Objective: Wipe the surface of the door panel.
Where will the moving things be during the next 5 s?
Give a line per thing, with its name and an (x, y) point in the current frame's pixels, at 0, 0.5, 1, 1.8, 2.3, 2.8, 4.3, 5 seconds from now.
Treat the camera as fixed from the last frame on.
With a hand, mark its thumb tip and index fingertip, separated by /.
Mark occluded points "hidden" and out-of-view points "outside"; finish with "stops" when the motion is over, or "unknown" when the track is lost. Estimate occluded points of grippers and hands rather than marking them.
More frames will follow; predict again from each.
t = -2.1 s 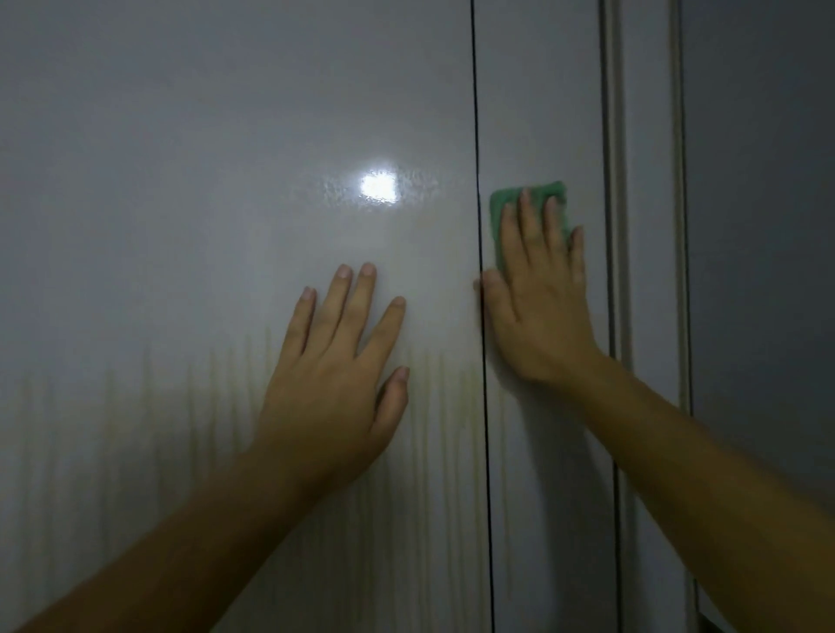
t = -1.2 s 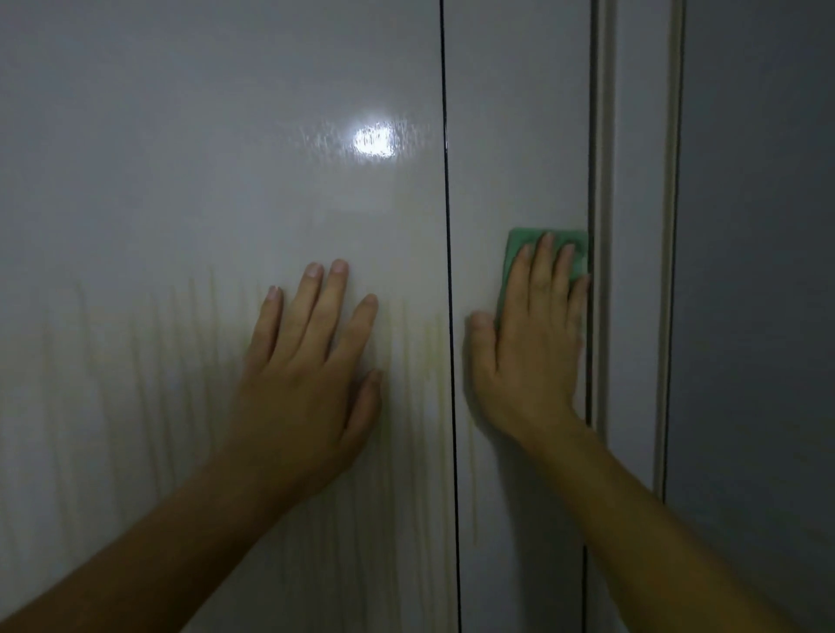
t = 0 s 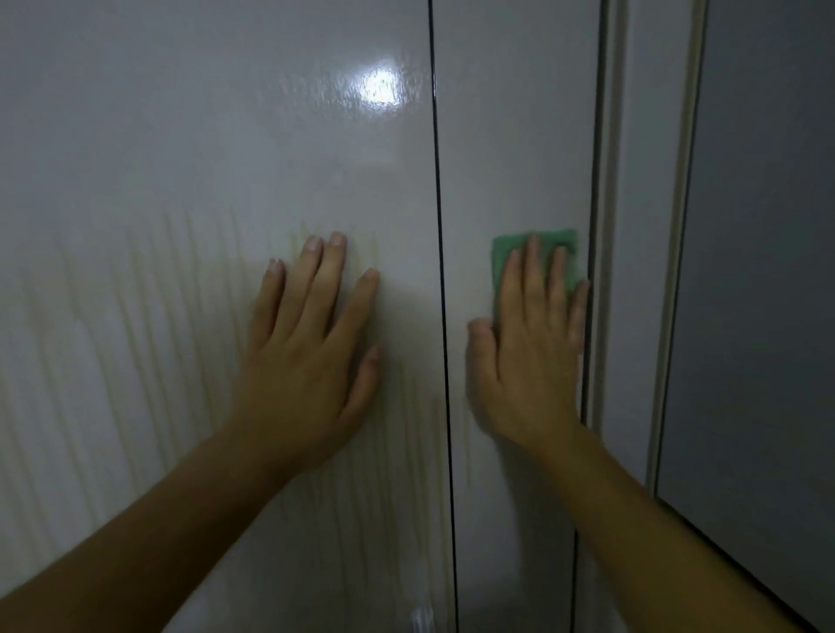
green cleaning cloth: (535, 266) (450, 357) (335, 340) (252, 296) (182, 303) (117, 296) outside outside
left hand: (373, 342)/(361, 267) (362, 369)/(352, 293) (231, 379)/(223, 302) (125, 388)/(105, 308) (52, 404)/(35, 323) outside outside outside
right hand: (480, 313)/(523, 249) (402, 412)/(430, 342) (313, 416)/(295, 342) (231, 375)/(217, 293) (183, 393)/(146, 313) (123, 373)/(81, 297) outside outside

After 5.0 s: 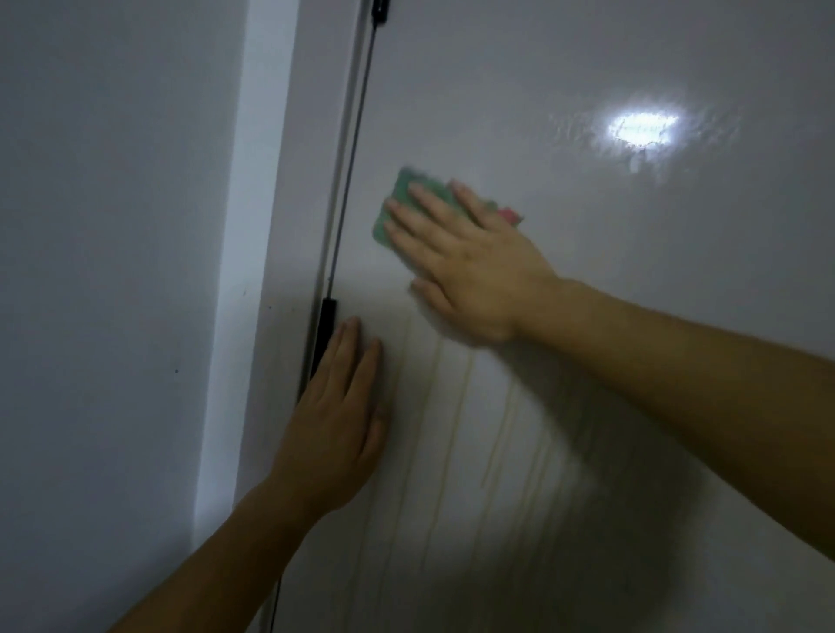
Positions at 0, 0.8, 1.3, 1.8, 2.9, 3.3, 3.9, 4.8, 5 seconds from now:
green cleaning cloth: (424, 213) (392, 255) (452, 292) (394, 353) (541, 405) (625, 404) (739, 410) outside outside
left hand: (384, 403)/(370, 341) (357, 452)/(347, 393) (358, 452)/(346, 392) (357, 477)/(345, 414) (438, 471)/(430, 401) (522, 469)/(509, 394) (617, 491)/(608, 411) (773, 547)/(755, 464) (800, 564)/(784, 478)
right hand: (422, 280)/(398, 218) (393, 318)/(370, 261) (438, 361)/(427, 292) (393, 415)/(366, 355) (519, 464)/(512, 400) (589, 464)/(598, 397) (703, 462)/(715, 396) outside outside

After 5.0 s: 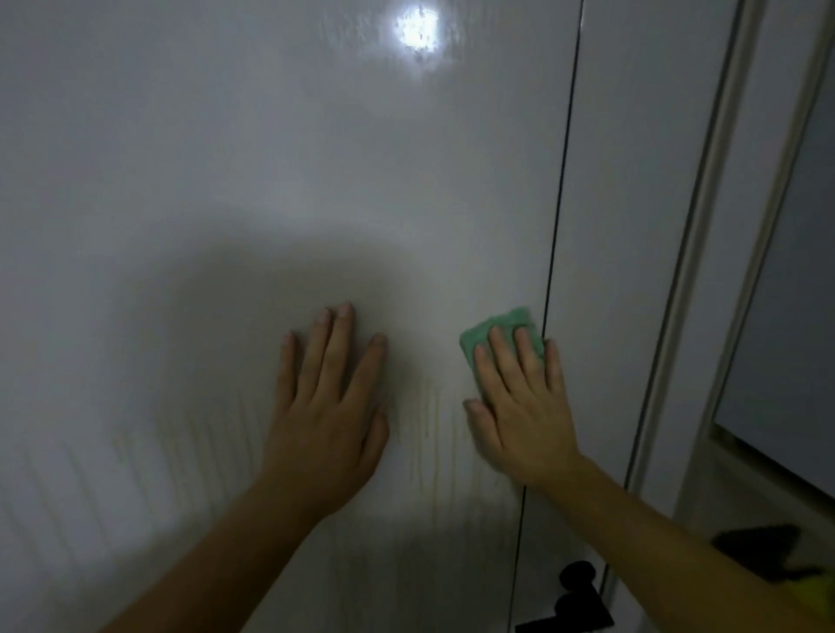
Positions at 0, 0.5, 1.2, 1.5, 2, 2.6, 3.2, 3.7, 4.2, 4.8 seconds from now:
green cleaning cloth: (505, 346) (620, 371) (617, 355) (555, 406) (589, 434) (554, 504) (507, 352) (387, 432) (368, 429) (428, 382)
left hand: (379, 404)/(370, 337) (452, 421)/(449, 358) (443, 466)/(444, 404) (404, 532)/(407, 467) (407, 557)/(412, 501) (406, 589)/(401, 505) (344, 570)/(327, 492) (345, 574)/(326, 493) (349, 574)/(328, 492) (343, 567)/(327, 497)
right hand: (468, 394)/(480, 338) (572, 391)/(617, 357) (562, 369)/(615, 341) (507, 418)/(555, 387) (555, 445)/(606, 422) (506, 492)/(562, 475) (460, 373)/(499, 317) (367, 465)/(368, 409) (360, 464)/(349, 405) (389, 408)/(409, 352)

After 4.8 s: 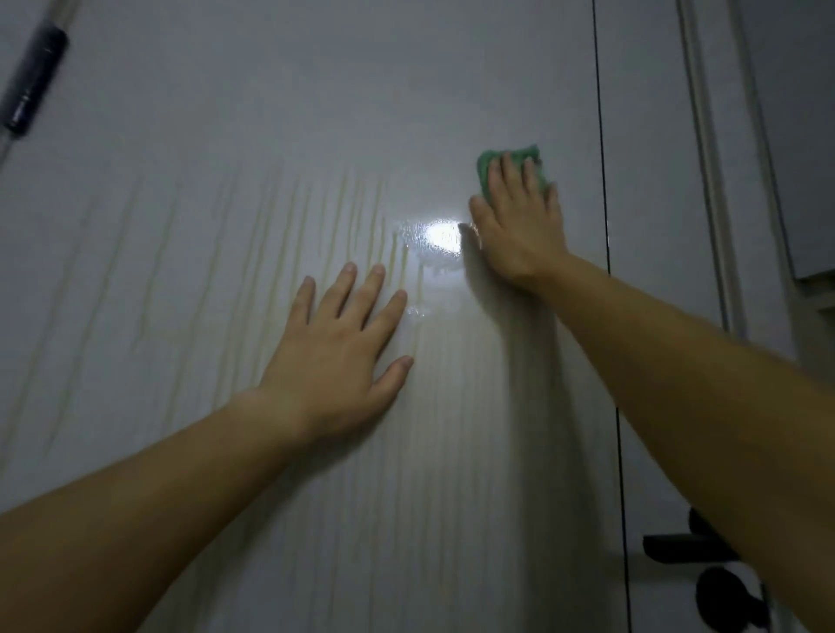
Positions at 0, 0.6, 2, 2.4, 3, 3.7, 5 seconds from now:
green cleaning cloth: (511, 175) (414, 158) (161, 175) (130, 142) outside (9, 180) (64, 269)
left hand: (409, 352)/(399, 282) (294, 342)/(287, 279) (121, 368)/(132, 296) (31, 390)/(45, 302) outside outside outside
right hand: (473, 203)/(493, 159) (369, 186)/(398, 144) (143, 220)/(149, 162) (106, 190)/(112, 133) outside outside (51, 328)/(52, 265)

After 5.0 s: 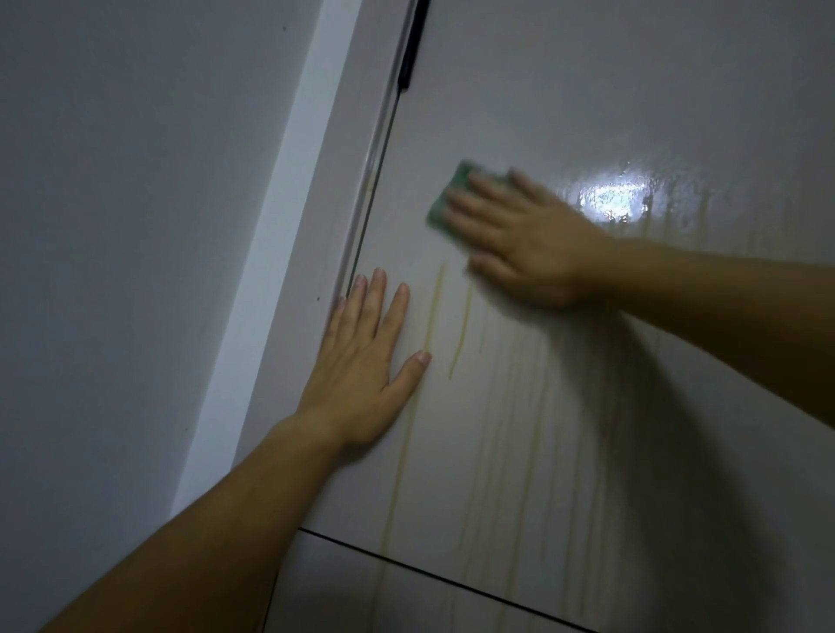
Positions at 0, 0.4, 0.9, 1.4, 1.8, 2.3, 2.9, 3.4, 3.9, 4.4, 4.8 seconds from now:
green cleaning cloth: (474, 200) (510, 193) (626, 135) (648, 181) (682, 200) (764, 211) outside outside outside outside outside
left hand: (422, 352)/(400, 279) (421, 355)/(398, 282) (424, 357)/(399, 284) (534, 357)/(502, 282) (598, 366)/(576, 286) (615, 360)/(568, 291) (726, 397)/(699, 311) (754, 392)/(693, 308) outside outside outside
right hand: (471, 250)/(450, 199) (504, 248)/(488, 194) (590, 191)/(594, 132) (609, 247)/(605, 179) (646, 268)/(634, 198) (743, 275)/(723, 205) (831, 264)/outside outside outside outside outside

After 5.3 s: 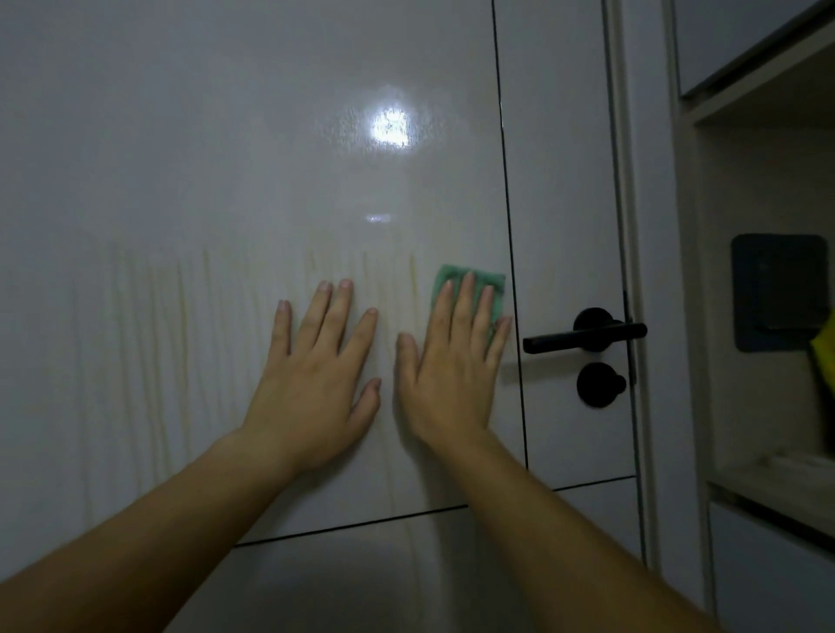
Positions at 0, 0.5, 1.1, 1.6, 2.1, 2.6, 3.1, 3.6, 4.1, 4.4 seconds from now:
green cleaning cloth: (468, 298) (496, 355) (539, 387) (442, 308) (350, 272) (318, 261) (279, 204) (200, 241) (137, 272) (79, 265)
left hand: (380, 377)/(369, 308) (381, 443)/(368, 367) (385, 462)/(380, 388) (326, 409)/(302, 339) (306, 411)/(299, 347) (238, 410)/(211, 343) (212, 409)/(202, 345) (142, 421)/(129, 352) (92, 433)/(65, 361) (49, 440)/(15, 366)
right hand: (408, 334)/(454, 285) (443, 386)/(490, 338) (491, 416)/(530, 372) (401, 357)/(429, 295) (341, 343)/(330, 278) (320, 322)/(305, 260) (262, 265)/(265, 199) (183, 315)/(179, 243) (147, 353)/(122, 287) (66, 347)/(57, 271)

